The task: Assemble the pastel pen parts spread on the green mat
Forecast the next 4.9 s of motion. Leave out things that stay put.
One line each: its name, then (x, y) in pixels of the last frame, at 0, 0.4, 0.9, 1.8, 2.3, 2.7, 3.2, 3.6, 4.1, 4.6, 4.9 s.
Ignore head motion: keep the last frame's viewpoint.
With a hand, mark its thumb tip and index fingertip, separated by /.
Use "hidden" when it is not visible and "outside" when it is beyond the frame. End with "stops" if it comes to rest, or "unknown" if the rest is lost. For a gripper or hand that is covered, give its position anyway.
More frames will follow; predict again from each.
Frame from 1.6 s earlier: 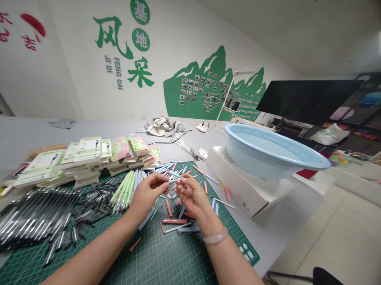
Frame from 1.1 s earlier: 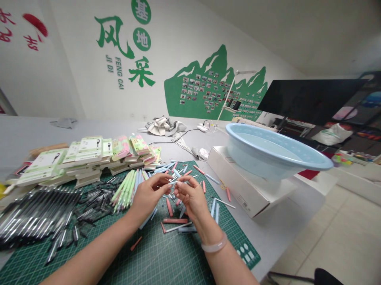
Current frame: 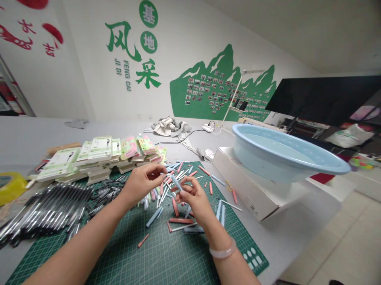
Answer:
light blue pen front barrel: (177, 183) (175, 186) (176, 194) (192, 182) (194, 182) (195, 180) (186, 186) (186, 184) (186, 185) (185, 188) (185, 189)
thin white pen refill: hidden hidden hidden hidden hidden (173, 175) (182, 160) (184, 165) (186, 172) (184, 174) (183, 173)
left hand: (165, 176)/(166, 174) (167, 180)/(171, 173) (175, 181)/(177, 179) (165, 190)/(166, 192) (174, 189)/(174, 192) (176, 177)/(176, 177) (186, 167)/(184, 168) (190, 174)/(189, 171) (190, 169)/(188, 171) (187, 169)/(183, 174) (187, 169)/(182, 175)
right hand: (181, 192)/(184, 184) (179, 193)/(180, 187) (179, 195)/(174, 189) (192, 185)/(189, 180) (194, 184)/(192, 179) (193, 184)/(191, 179) (186, 189)/(184, 183) stops

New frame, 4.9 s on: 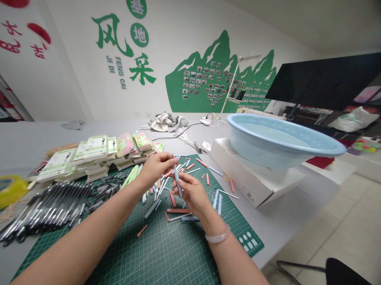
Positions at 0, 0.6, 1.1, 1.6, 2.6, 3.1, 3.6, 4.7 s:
light blue pen front barrel: (177, 180) (179, 182) (181, 182) (191, 176) (182, 181) (181, 180) (182, 182) (176, 184)
light blue pen rear barrel: (152, 208) (152, 208) (152, 208) (152, 208) (164, 144) (172, 150) (178, 163) (171, 165)
thin white pen refill: (174, 165) (176, 167) (178, 162) (191, 157) (179, 163) (177, 162) hidden hidden
left hand: (178, 160)/(174, 167) (178, 161)/(175, 167) (184, 166)/(183, 168) (149, 173)/(151, 173) (165, 145)/(166, 145) (174, 150)/(174, 151) (179, 164)/(179, 165) (176, 167)/(176, 155)
right hand: (179, 180)/(174, 175) (182, 180)/(176, 175) (182, 177)/(177, 171) (193, 170)/(189, 168) (182, 176)/(178, 174) (182, 177)/(178, 174) (182, 176)/(178, 172) (176, 179)/(172, 183)

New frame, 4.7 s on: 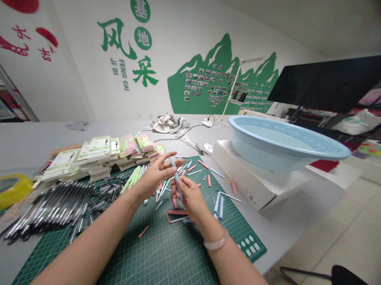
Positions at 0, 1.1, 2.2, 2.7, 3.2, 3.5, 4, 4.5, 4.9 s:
light blue pen front barrel: (178, 185) (179, 185) (179, 192) (181, 189) (181, 176) (188, 171) (188, 173) (177, 176) (171, 181)
light blue pen rear barrel: (174, 166) (175, 168) (174, 171) (170, 173) (168, 171) (172, 169) (171, 171) (165, 169) (161, 170)
left hand: (178, 168)/(178, 156) (178, 167)/(178, 160) (175, 167)/(178, 166) (168, 167)/(170, 165) (161, 167)/(163, 164) (164, 167)/(165, 165) (165, 168)/(166, 167) (162, 164)/(164, 162) (158, 163)/(162, 165)
right hand: (178, 180)/(174, 184) (179, 180)/(175, 183) (179, 179)/(173, 183) (182, 178)/(173, 177) (191, 174)/(178, 170) (199, 171)/(186, 166) (201, 174)/(194, 169) (184, 179)/(179, 173) (176, 185)/(169, 187)

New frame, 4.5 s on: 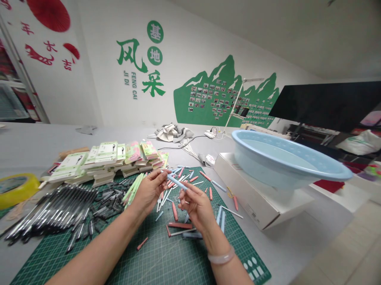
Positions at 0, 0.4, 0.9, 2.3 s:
light blue pen front barrel: (182, 186) (175, 191) (174, 192) (176, 188)
left hand: (168, 174)/(170, 172) (164, 172)/(168, 174) (168, 174)/(171, 178) (160, 170)/(162, 174)
right hand: (188, 190)/(183, 184) (180, 196)/(173, 197) (176, 196)/(172, 199) (187, 191)/(178, 185)

